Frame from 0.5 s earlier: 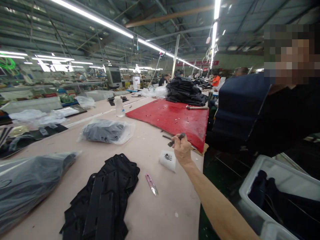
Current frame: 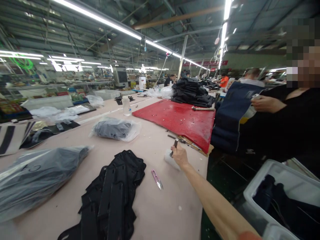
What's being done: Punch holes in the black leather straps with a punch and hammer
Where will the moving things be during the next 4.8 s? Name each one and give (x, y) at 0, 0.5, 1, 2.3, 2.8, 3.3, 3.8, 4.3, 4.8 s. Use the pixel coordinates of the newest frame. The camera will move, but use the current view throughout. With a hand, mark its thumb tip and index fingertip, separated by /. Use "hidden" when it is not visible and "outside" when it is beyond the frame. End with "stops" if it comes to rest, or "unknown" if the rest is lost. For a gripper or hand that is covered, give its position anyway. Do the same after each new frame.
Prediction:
steel hole punch: (174, 148) (141, 200) hidden hidden hidden hidden hidden hidden hidden
right hand: (172, 144)/(172, 146) (135, 199)/(140, 197) unknown

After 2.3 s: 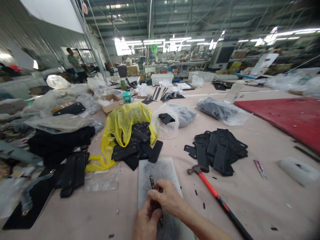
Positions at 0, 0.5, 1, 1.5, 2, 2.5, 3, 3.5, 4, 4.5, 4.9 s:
steel hole punch: (155, 197) (147, 197) (147, 198) (139, 192) (152, 172) (153, 172) (160, 174) stops
claw hammer with red and black handle: (215, 194) (215, 194) (215, 194) (215, 194) (215, 194) (215, 194) (215, 194) (218, 196) (221, 178) (215, 184) (203, 188)
black leather strap: (156, 151) (156, 151) (165, 158) (164, 202) stops
left hand: (160, 208)/(160, 198) (154, 202)/(155, 200) (154, 203)/(154, 199) (149, 195)/(148, 191) (159, 175)/(160, 173) (159, 176)/(160, 174) (161, 177)/(163, 175) (162, 178)/(164, 176) stops
right hand: (152, 189)/(155, 193) (156, 145)/(158, 145) (164, 161)/(162, 159) (173, 202)/(164, 200) (167, 225)/(163, 194) (168, 222)/(164, 194) (168, 224)/(163, 194) (219, 197)/(220, 199) (215, 173)/(212, 182) (209, 180)/(210, 189) (201, 189)/(206, 197)

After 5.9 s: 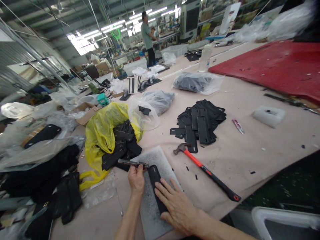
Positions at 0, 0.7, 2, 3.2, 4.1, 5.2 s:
steel hole punch: (133, 163) (143, 173) (153, 172) (156, 174) (153, 170) (138, 176)
claw hammer with red and black handle: (205, 169) (205, 169) (202, 168) (178, 186) (182, 177) (182, 177)
black leather strap: (158, 190) (152, 165) (152, 163) (152, 163) (152, 163) (162, 151)
left hand: (141, 164)/(142, 163) (150, 175)/(152, 171) (156, 175)/(158, 171) (156, 177)/(158, 176) (155, 176)/(157, 172) (142, 179)/(145, 175)
right hand: (161, 217)/(154, 190) (162, 181)/(156, 163) (185, 164)/(183, 154) (173, 180)/(183, 185) (179, 172)/(174, 162) (162, 138)/(158, 136)

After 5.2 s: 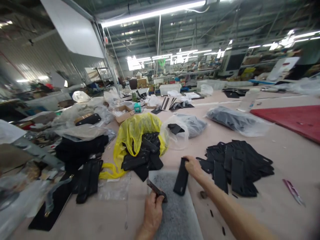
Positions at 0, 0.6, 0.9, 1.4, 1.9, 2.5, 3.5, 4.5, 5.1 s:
steel hole punch: (157, 190) (158, 190) (156, 188) (153, 188) (153, 186) (160, 183) (170, 186) stops
claw hammer with red and black handle: (220, 213) (220, 213) (220, 213) (220, 213) (220, 213) (220, 213) (220, 213) (221, 201) (227, 193)
black leather strap: (182, 176) (213, 168) stops
black leather strap: (156, 161) (154, 162) (166, 161) (177, 206) (173, 217) (174, 220) (176, 220) (173, 221) (173, 221)
left hand: (161, 196)/(164, 193) (160, 195)/(163, 190) (160, 194)/(162, 190) (159, 193)/(161, 190) (161, 191)/(161, 190) (167, 187)/(168, 185) (170, 189)/(174, 187) (169, 192)/(172, 191) (169, 191)/(172, 191)
right hand: (189, 162)/(184, 159) (158, 164)/(159, 164) (177, 168)/(176, 169) (181, 183)/(171, 178) (173, 225)/(172, 196) (172, 223)/(173, 197) (182, 222)/(179, 200) (218, 195)/(218, 201) (214, 187)/(216, 197)

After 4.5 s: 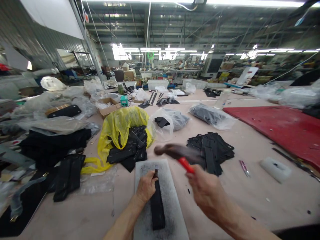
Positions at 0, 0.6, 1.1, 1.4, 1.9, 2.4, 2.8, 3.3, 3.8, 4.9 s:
steel hole punch: (156, 173) (156, 173) (156, 174) (155, 175) (145, 172) (146, 173) (150, 174) (156, 176) (160, 177) (160, 180)
claw hammer with red and black handle: (196, 175) (201, 170) (207, 194) (209, 204) (209, 204) (209, 204) (209, 204) (209, 204) (205, 208) (193, 182)
black leather strap: (157, 203) (157, 203) (157, 203) (157, 203) (157, 202) (155, 171) stops

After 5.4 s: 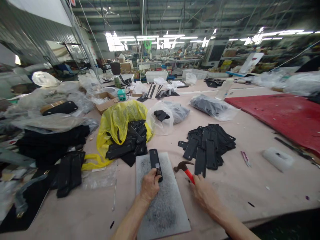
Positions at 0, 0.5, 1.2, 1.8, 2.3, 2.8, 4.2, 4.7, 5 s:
steel hole punch: (158, 170) (136, 165) (144, 172) (147, 167) (148, 168) (149, 169) (156, 173) (159, 173) (160, 172)
claw hammer with red and black handle: (198, 188) (201, 193) (201, 193) (201, 193) (201, 193) (201, 193) (201, 195) (202, 183) (199, 181)
left hand: (157, 175)/(160, 174) (146, 169)/(148, 168) (149, 174)/(152, 172) (150, 172)/(153, 169) (150, 173)/(153, 170) (153, 173)/(156, 170) (158, 176)/(161, 173) (157, 177)/(160, 176) (157, 177)/(160, 177)
right hand: (191, 180)/(189, 181) (163, 182)/(158, 172) (161, 177)/(159, 174) (166, 181)/(164, 184) (163, 176)/(159, 177) (166, 184)/(161, 176) (196, 189)/(197, 188) (191, 178)/(193, 182) (190, 179)/(192, 185)

